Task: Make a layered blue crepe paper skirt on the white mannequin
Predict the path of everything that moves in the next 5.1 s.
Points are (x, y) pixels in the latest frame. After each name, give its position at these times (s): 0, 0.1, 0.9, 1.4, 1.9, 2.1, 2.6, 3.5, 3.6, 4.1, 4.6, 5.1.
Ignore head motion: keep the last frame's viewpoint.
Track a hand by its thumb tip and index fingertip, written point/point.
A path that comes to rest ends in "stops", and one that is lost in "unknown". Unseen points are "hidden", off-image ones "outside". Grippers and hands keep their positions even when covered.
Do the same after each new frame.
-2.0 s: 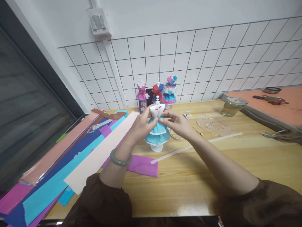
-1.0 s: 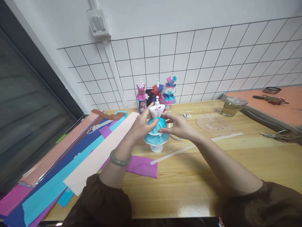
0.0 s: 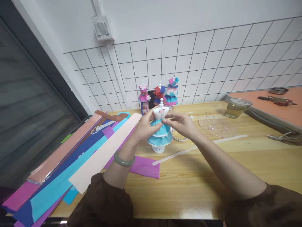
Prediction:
white mannequin with layered blue skirt: (160, 127) (160, 127) (162, 129) (162, 129) (165, 131) (166, 130) (166, 130) (166, 126) (167, 126) (169, 123) (171, 124) (172, 123)
left hand: (164, 124)/(162, 107) (164, 124)/(164, 110) (163, 125)/(164, 107) (162, 124)/(159, 108) (169, 132)/(165, 107) (165, 130)/(167, 110) (167, 129)/(166, 120) (167, 124)/(164, 114) (167, 125)/(166, 117) (161, 121)/(164, 118) (159, 122)/(158, 127) (163, 123)/(162, 127)
right hand: (163, 121)/(161, 118) (163, 121)/(161, 119) (164, 122)/(159, 118) (165, 123)/(161, 117) (166, 126)/(161, 122) (168, 125)/(160, 120) (168, 128)/(161, 119) (169, 125)/(164, 119) (169, 124)/(165, 118) (172, 119)/(167, 116) (173, 121)/(168, 119) (175, 120)/(170, 118)

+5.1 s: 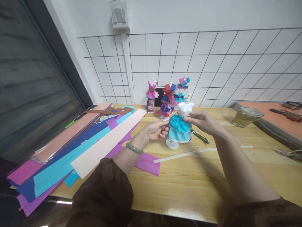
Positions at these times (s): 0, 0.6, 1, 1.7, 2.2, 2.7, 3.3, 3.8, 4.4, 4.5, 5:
thin pointed craft tool: (165, 126) (165, 128) (164, 124) (164, 122) (164, 121) stops
left hand: (170, 121)/(168, 126) (172, 125)/(168, 127) (169, 122)/(168, 124) (166, 126)/(170, 117) (165, 127)/(168, 119) (168, 122)/(177, 120) (168, 122)/(176, 120) (177, 123)/(174, 121) (176, 123)/(175, 124) stops

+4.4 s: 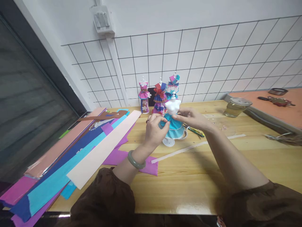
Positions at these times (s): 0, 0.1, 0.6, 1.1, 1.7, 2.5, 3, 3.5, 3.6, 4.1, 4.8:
white mannequin with layered blue skirt: (173, 121) (173, 121) (173, 121) (173, 121) (173, 121) (174, 122) (175, 121) (176, 122) (175, 123) (173, 122) (166, 134)
thin pointed craft tool: (158, 120) (158, 120) (158, 119) (159, 118) (159, 116) (161, 116) hidden hidden hidden (147, 133) (145, 134)
left hand: (168, 122)/(168, 123) (168, 122)/(168, 123) (169, 123)/(168, 125) (164, 120)/(163, 118) (163, 120)/(164, 114) (166, 121)/(164, 113) (167, 134)/(158, 120) (149, 130)/(146, 126) (148, 129)/(146, 126) (152, 132)/(148, 127) (155, 136)/(155, 133)
right hand: (173, 118)/(168, 115) (173, 120)/(168, 115) (172, 117)/(169, 115) (172, 117)/(170, 116) (172, 116)/(169, 115) (174, 116)/(168, 115) (188, 101)/(174, 106) (180, 113)/(172, 110) (175, 120)/(168, 112) (171, 114)/(168, 115) (160, 121)/(162, 126)

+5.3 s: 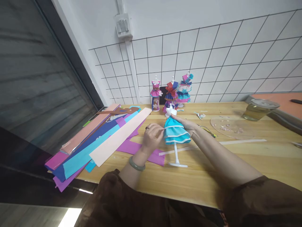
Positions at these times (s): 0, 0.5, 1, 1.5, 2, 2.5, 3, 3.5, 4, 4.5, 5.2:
white mannequin with layered blue skirt: (175, 129) (178, 122) (181, 114) (176, 116) stops
thin pointed craft tool: (156, 128) (156, 127) (152, 126) (152, 128) (152, 126) (149, 126) (148, 126) (148, 127) (153, 132) (160, 135) (159, 136)
long narrow white strip: (220, 143) (220, 143) (220, 143) (220, 143) (220, 143) (220, 143) (220, 143) (220, 143) (212, 144) stops
left hand: (163, 131)/(165, 131) (163, 130)/(166, 127) (156, 127)/(158, 123) (157, 128)/(159, 125) (156, 127)/(158, 124) (154, 126)/(154, 122) (152, 125)/(153, 122) (152, 128)/(153, 125) (156, 133)/(158, 131) (166, 137)/(167, 138) (165, 140)/(167, 136)

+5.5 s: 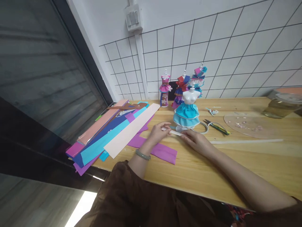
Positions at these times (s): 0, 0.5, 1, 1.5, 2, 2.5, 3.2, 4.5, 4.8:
thin pointed craft tool: (165, 126) (163, 124) (160, 123) (158, 123) (156, 123) (155, 123) (154, 119) (121, 114) hidden
left hand: (171, 130)/(171, 125) (170, 126)/(169, 121) (166, 122)/(167, 123) (163, 121)/(164, 125) (161, 119)/(161, 127) (160, 119)/(160, 127) (159, 122)/(157, 118) (128, 114)/(127, 114) (132, 115)/(132, 115)
right hand: (182, 137)/(180, 135) (185, 131)/(181, 133) (183, 134)/(185, 141) (181, 137)/(182, 143) (181, 138)/(183, 144) (181, 139)/(182, 144) (181, 140)/(181, 144) (178, 142)/(177, 145) (178, 142)/(177, 145)

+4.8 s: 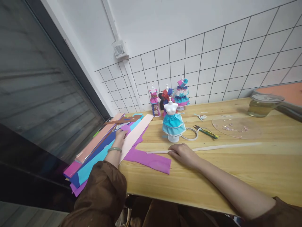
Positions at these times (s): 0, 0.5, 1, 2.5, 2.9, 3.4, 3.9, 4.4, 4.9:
small purple crepe paper piece: (126, 129) (134, 134) stops
turquoise crepe paper sheet: (101, 157) (101, 157) (96, 158) (111, 152) (122, 155) (110, 166) stops
left hand: (128, 128)/(127, 128) (129, 135)/(128, 134) (124, 138)/(120, 136) (120, 131)/(120, 132) (141, 140)/(140, 135) (163, 120)/(163, 123) (164, 120)/(165, 122) (164, 121)/(165, 123) (159, 118)/(159, 120)

